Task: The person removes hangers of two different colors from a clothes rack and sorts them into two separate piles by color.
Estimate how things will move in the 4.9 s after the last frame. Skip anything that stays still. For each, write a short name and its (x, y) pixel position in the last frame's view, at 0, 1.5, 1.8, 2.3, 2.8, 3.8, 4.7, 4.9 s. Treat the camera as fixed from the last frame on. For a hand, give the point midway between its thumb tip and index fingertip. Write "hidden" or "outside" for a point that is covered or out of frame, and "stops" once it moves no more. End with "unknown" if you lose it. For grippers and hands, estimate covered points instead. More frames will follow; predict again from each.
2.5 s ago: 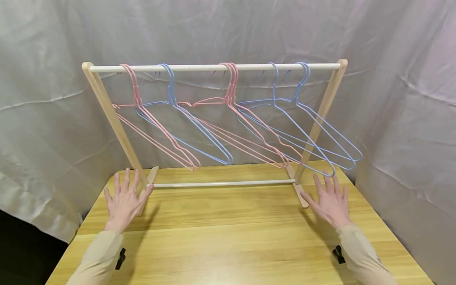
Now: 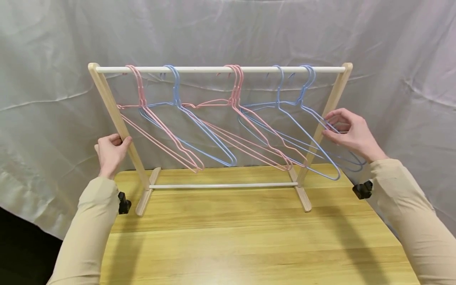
blue wire hanger: (311, 123) (308, 119) (306, 123) (306, 123) (320, 119) (324, 115) (357, 134) (361, 147)
right hand: (325, 128) (324, 123) (320, 126) (323, 122) (337, 122) (347, 122) (378, 156) (380, 173)

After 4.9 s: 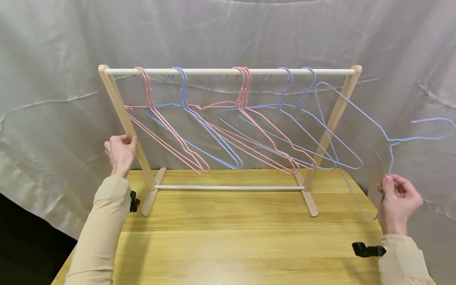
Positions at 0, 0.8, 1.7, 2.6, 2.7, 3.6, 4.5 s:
blue wire hanger: (367, 148) (381, 181) (352, 206) (349, 211) (349, 211) (343, 217) (346, 221)
right hand: (387, 175) (391, 208) (370, 218) (365, 223) (366, 223) (363, 226) (338, 132)

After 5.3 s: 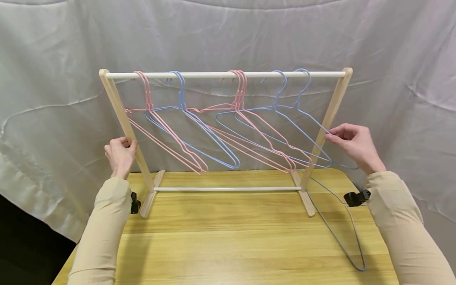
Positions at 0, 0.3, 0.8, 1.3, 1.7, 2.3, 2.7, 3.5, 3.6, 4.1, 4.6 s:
blue wire hanger: (303, 127) (305, 123) (307, 120) (310, 123) (315, 127) (323, 140) (333, 152) (364, 163) (366, 165) (364, 173) (351, 191)
right hand: (326, 136) (328, 134) (332, 133) (337, 138) (343, 145) (349, 166) (357, 181) (375, 200) (377, 201) (380, 206) (368, 212)

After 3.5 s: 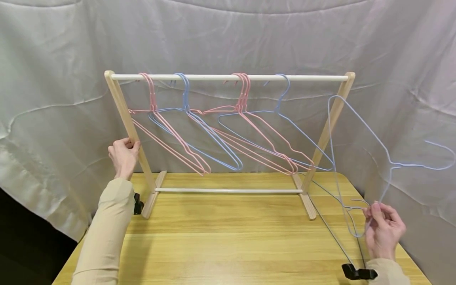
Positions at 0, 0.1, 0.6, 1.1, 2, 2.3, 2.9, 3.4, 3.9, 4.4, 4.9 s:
blue wire hanger: (366, 166) (368, 168) (366, 177) (352, 194) (345, 206) (345, 207) (345, 212) (344, 216) (341, 220) stops
right hand: (377, 204) (378, 205) (381, 209) (369, 215) (358, 225) (359, 225) (359, 229) (357, 235) (361, 218) (343, 137) (310, 139)

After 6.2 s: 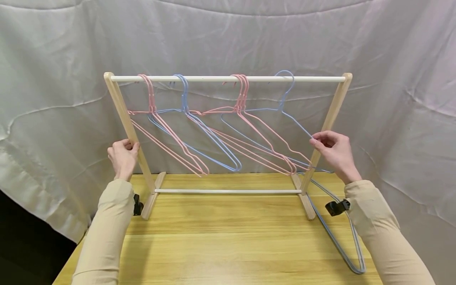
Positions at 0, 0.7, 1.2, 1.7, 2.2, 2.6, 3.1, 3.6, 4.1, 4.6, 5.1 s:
blue wire hanger: (282, 129) (285, 124) (288, 126) (292, 132) (302, 140) (318, 148) (335, 155) (350, 160) (364, 165) (372, 171) (364, 185)
right hand: (312, 140) (314, 139) (318, 142) (323, 151) (332, 162) (346, 173) (361, 188) (370, 196) (376, 202) (380, 207) (377, 215)

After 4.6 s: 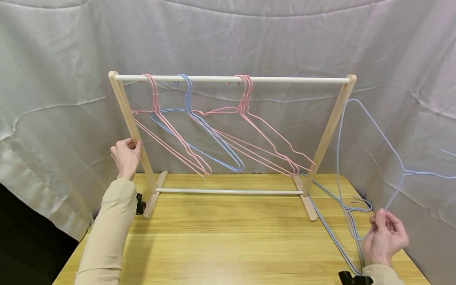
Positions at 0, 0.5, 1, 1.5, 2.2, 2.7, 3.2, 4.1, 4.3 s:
blue wire hanger: (375, 173) (367, 187) (356, 200) (350, 209) (347, 214) (345, 219) stops
right hand: (383, 209) (379, 217) (371, 224) (367, 229) (362, 232) (361, 239) unknown

